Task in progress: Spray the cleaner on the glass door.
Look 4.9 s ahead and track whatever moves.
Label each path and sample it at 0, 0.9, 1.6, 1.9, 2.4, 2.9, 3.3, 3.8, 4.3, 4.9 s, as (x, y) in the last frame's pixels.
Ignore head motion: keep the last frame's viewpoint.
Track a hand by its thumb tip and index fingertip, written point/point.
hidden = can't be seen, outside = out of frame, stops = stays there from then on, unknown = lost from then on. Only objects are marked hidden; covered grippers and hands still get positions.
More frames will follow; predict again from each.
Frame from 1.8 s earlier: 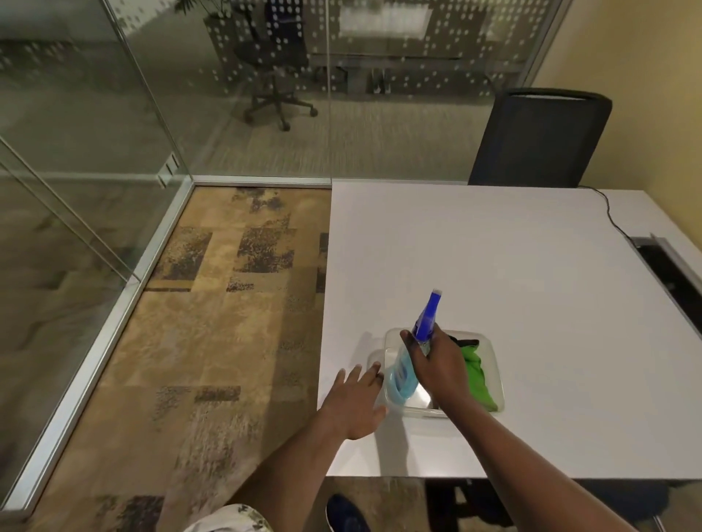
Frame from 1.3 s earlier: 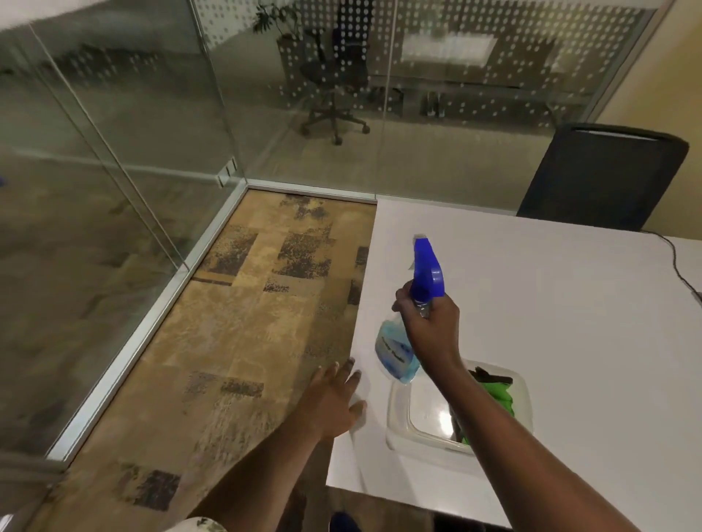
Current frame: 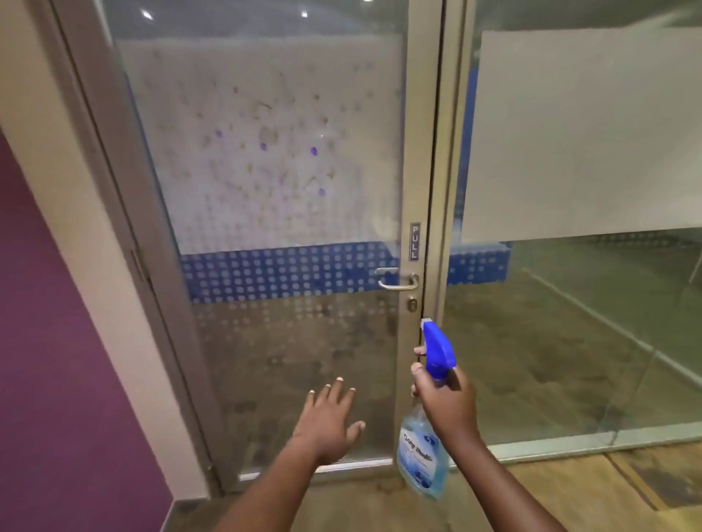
blue spray bottle of cleaner: (427, 422) (307, 232) (259, 131) (290, 119) (315, 147) (259, 207) (336, 219) (324, 251) (439, 341) outside
left hand: (361, 419)/(350, 383) (270, 212)/(255, 187) (229, 108)/(205, 80) (223, 115)/(199, 86) (218, 128)/(197, 103) (208, 164)/(194, 139) (236, 187)/(226, 162) (277, 218)/(270, 192) (400, 287)/(391, 251) outside
right hand: (415, 370)/(414, 356) (293, 192)/(295, 191) (227, 79)/(235, 88) (271, 65)/(279, 78) (298, 101)/(302, 109) (241, 165)/(245, 171) (328, 174)/(335, 182) (313, 208)/(317, 207) (426, 279)/(433, 277) outside

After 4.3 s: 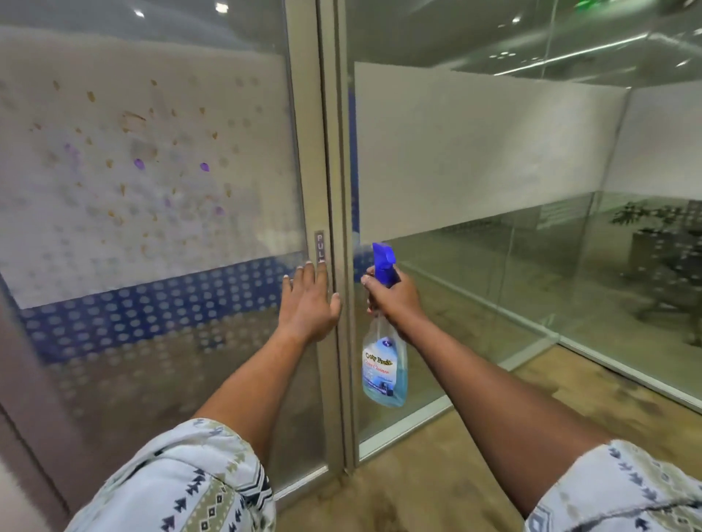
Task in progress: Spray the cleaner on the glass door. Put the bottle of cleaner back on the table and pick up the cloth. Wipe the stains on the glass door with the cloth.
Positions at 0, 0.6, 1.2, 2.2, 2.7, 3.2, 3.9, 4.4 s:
blue spray bottle of cleaner: (384, 333) (695, 427) outside outside outside outside outside hidden
green and black cloth: hidden outside outside outside outside outside outside (564, 351)
left hand: (337, 293)/(320, 261) (651, 389)/(634, 346) outside outside outside outside outside (529, 356)/(546, 354)
right hand: (363, 281)/(368, 278) (676, 352)/(690, 354) outside outside outside outside outside (546, 317)/(539, 318)

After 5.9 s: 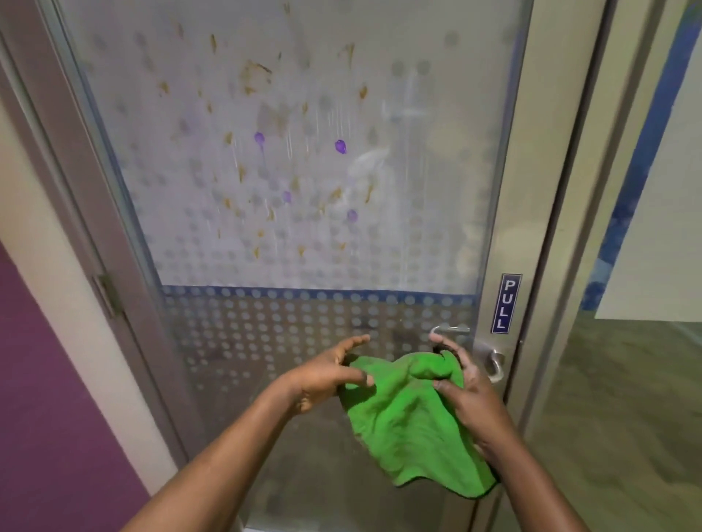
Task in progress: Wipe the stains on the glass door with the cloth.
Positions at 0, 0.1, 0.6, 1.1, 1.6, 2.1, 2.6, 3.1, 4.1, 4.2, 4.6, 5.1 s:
green and black cloth: (415, 422) (415, 413) (392, 426) (366, 411) (385, 327) (372, 326) (262, 331) (228, 308) (342, 235) (355, 204) (364, 141) (391, 53)
left hand: (372, 384)/(374, 341) (372, 394)/(376, 343) (347, 372)/(352, 349) (344, 386)/(352, 376) (361, 305)/(355, 298) (307, 320)/(298, 311) (181, 328)/(173, 325) (156, 324)/(156, 321) (198, 213)/(193, 192) (200, 187)/(191, 164) (169, 110)/(151, 78) (170, 115)/(149, 75)
right hand: (430, 385)/(427, 338) (432, 381)/(427, 336) (424, 360)/(427, 336) (413, 396)/(401, 374) (394, 306)/(447, 280) (353, 326)/(410, 306) (229, 324)/(289, 300) (216, 318)/(197, 278) (346, 253)/(326, 195) (360, 226)/(346, 157) (311, 139)/(349, 79) (357, 57)/outside

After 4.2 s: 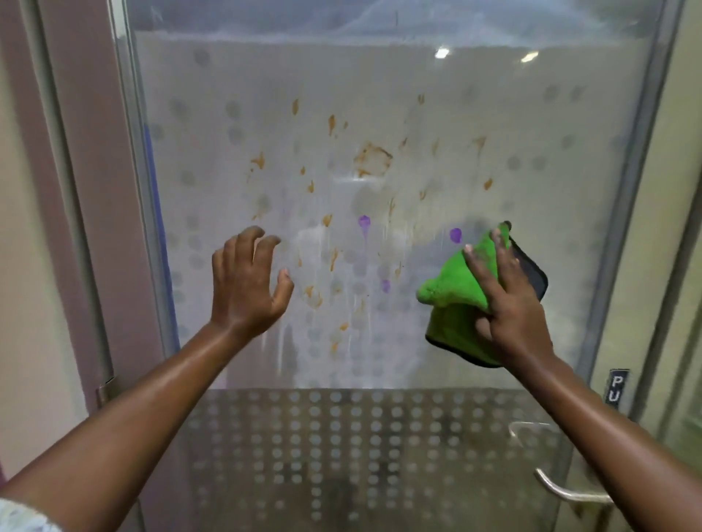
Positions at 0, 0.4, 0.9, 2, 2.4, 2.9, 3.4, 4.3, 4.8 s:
green and black cloth: (483, 298) (491, 232) (526, 150) (487, 116) (389, 211) (330, 202) (350, 144) (292, 260) (275, 268)
left hand: (282, 273)/(272, 245) (257, 185)/(239, 150) (255, 191)/(237, 146) (254, 195)/(237, 146) (257, 195)/(238, 148) (255, 195)/(239, 146) (253, 195)/(241, 147) (188, 212)/(167, 160) (188, 212)/(165, 160)
right hand: (488, 323)/(471, 248) (423, 225)/(474, 170) (484, 150)/(543, 83) (456, 143)/(462, 69) (379, 226)/(337, 205) (315, 217)/(282, 184) (324, 178)/(310, 102) (279, 272)/(250, 265) (264, 284)/(227, 258)

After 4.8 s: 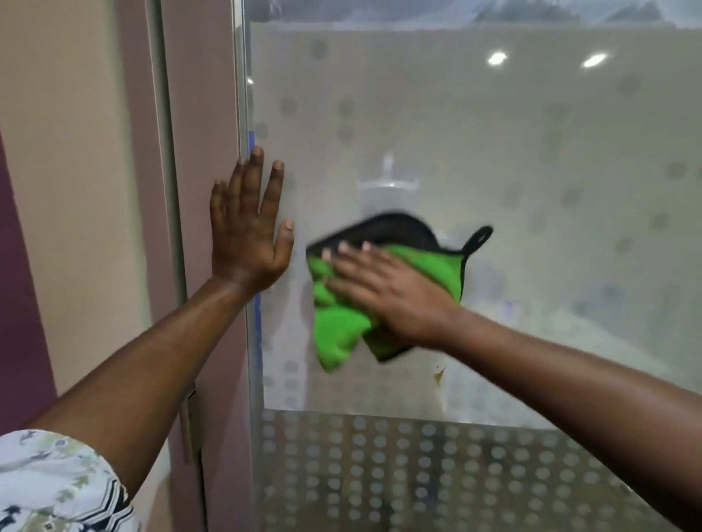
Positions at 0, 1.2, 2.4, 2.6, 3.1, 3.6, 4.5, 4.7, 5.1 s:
green and black cloth: (382, 285) (517, 238) (546, 402) (655, 296) (642, 388) (654, 272) (488, 176) (328, 231) (358, 99)
left hand: (286, 219)/(271, 162) (383, 256)/(382, 205) (423, 278)/(424, 220) (464, 291)/(468, 236) (464, 289)/(463, 237) (464, 291)/(465, 237) (238, 222)/(220, 172) (241, 229)/(221, 174) (236, 222)/(222, 173)
right hand: (368, 302)/(330, 271) (490, 279)/(483, 203) (529, 425)/(503, 382) (619, 316)/(613, 263) (622, 408)/(593, 372) (619, 320)/(623, 229) (431, 192)/(499, 119) (305, 268)/(298, 198) (333, 125)/(336, 40)

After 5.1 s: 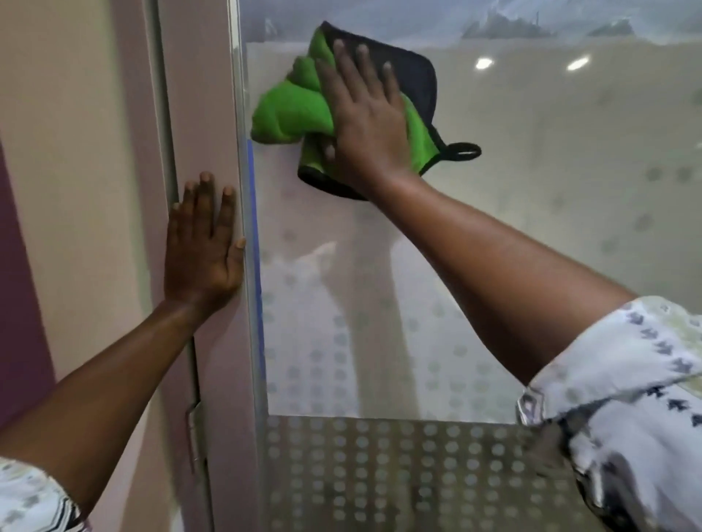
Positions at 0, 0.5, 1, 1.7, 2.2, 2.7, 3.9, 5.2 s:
green and black cloth: (353, 113) (313, 349) (419, 420) (674, 446) (489, 448) (308, 363) outside (378, 218)
left hand: (237, 233)/(223, 187) (253, 321)/(233, 283) (273, 376)/(239, 340) (274, 376)/(236, 342) (274, 376)/(236, 340) (260, 390)/(242, 336) (283, 200)/(242, 162) (270, 199)/(241, 159)
right hand: (329, 138)/(331, 59) (302, 369)/(291, 320) (410, 439)/(398, 386) (648, 450)/(693, 456) (464, 438)/(515, 446) (295, 404)/(292, 330) outside (361, 260)/(358, 182)

